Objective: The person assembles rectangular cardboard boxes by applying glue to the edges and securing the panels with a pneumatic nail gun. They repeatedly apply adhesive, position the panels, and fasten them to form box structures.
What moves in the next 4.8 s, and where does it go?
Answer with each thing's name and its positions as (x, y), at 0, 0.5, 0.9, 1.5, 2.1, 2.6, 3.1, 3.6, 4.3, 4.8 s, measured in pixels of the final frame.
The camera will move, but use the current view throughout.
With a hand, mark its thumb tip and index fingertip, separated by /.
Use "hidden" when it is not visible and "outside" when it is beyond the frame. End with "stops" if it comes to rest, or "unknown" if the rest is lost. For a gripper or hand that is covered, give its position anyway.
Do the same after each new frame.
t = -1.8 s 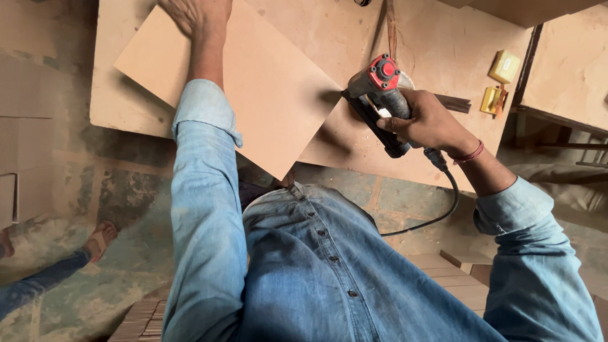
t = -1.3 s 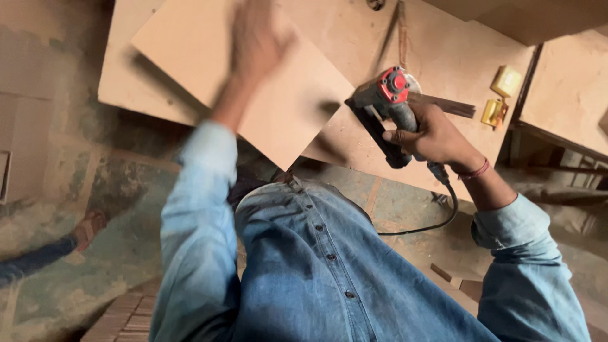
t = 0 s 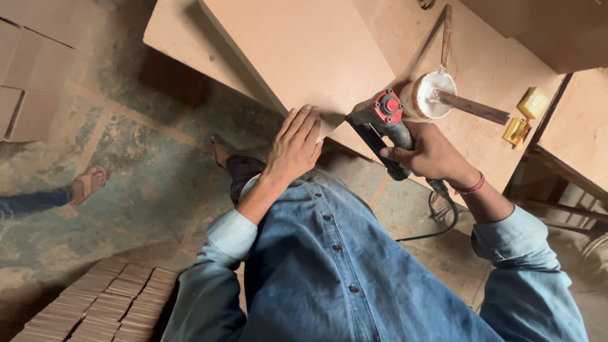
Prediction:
red and grey pneumatic nail gun: (384, 127) (373, 136) (362, 143) (422, 124) (433, 136) (450, 59) (440, 54) (428, 67) (406, 88) (396, 97)
tan box with flat closed panel: (299, 52) (303, 58) (308, 61) (286, 38) (295, 5) (304, 10) (299, 12) (296, 19) (298, 28) (304, 28)
left hand: (319, 142)/(317, 116) (319, 149)/(315, 115) (319, 152)/(312, 114) (210, 98)/(212, 74) outside (374, 77)/(382, 51) (372, 79)/(381, 52) (364, 81)/(369, 62) (344, 109)/(346, 76) (338, 113)/(341, 76)
right hand: (383, 153)/(391, 146) (378, 161)/(383, 156) (365, 167)/(372, 161) (408, 146)/(417, 146) (422, 154)/(426, 153) (445, 81)/(449, 80) (437, 78)/(443, 77) (426, 92)/(433, 90) (405, 113)/(415, 108) (397, 124)/(404, 115)

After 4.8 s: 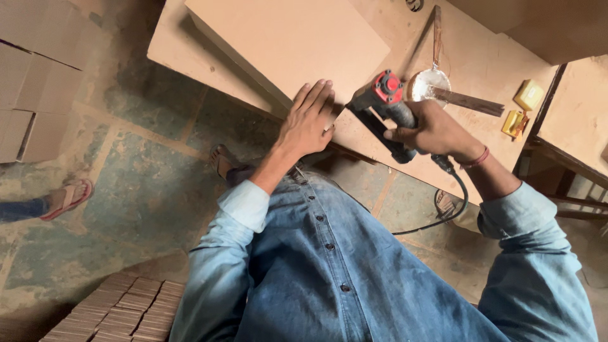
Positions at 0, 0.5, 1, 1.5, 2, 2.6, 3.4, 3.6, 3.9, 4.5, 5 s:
red and grey pneumatic nail gun: (385, 110) (369, 124) (384, 129) (396, 139) (392, 148) (357, 141) (307, 126) (297, 124) (295, 126) (271, 111) (259, 104)
tan box with flat closed panel: (290, 48) (293, 54) (303, 45) (312, 43) (316, 47) (315, 47) (307, 51) stops
left hand: (329, 128)/(330, 92) (319, 133)/(324, 93) (254, 61)/(237, 5) (324, 122)/(326, 92) (339, 119)/(346, 103) (298, 109)/(301, 86) (254, 96)/(246, 56) (253, 97)/(245, 62) (253, 98)/(247, 64) (239, 93)/(241, 68) (230, 87)/(241, 68)
right hand: (388, 136)/(394, 127) (374, 151)/(370, 130) (384, 152)/(391, 151) (385, 155)/(388, 156) (377, 162)/(383, 166) (341, 159)/(348, 157) (293, 143)/(302, 144) (283, 140)/(293, 142) (281, 141)/(291, 146) (256, 129)/(270, 134) (243, 122)/(258, 124)

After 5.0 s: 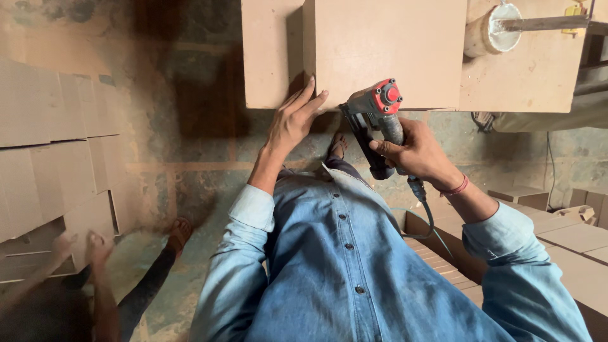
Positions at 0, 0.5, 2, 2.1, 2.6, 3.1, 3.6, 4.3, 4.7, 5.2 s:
red and grey pneumatic nail gun: (375, 122) (380, 122) (557, 52) (556, 51) (554, 51) (558, 55) (551, 58) (581, 50) stops
tan box with flat closed panel: (385, 53) (385, 55) outside outside outside outside outside hidden hidden hidden
open rectangular box frame: hidden hidden outside outside outside outside outside (341, 37) (333, 33) (332, 48)
flat dark glue spreader stick: (541, 24) (541, 24) (541, 24) (541, 24) (541, 24) (541, 24) (541, 24) (524, 23) (512, 49) (532, 22)
left hand: (314, 110)/(326, 90) (315, 111)/(323, 91) outside outside outside unknown
right hand: (371, 144)/(377, 139) (378, 146)/(384, 141) (564, 54)/(558, 52) (563, 55)/(557, 54) (564, 55)/(557, 58) (570, 55)/(564, 57) (564, 57)/(555, 62) (533, 29)/(534, 26) (531, 53)/(525, 50) (550, 33)/(551, 29)

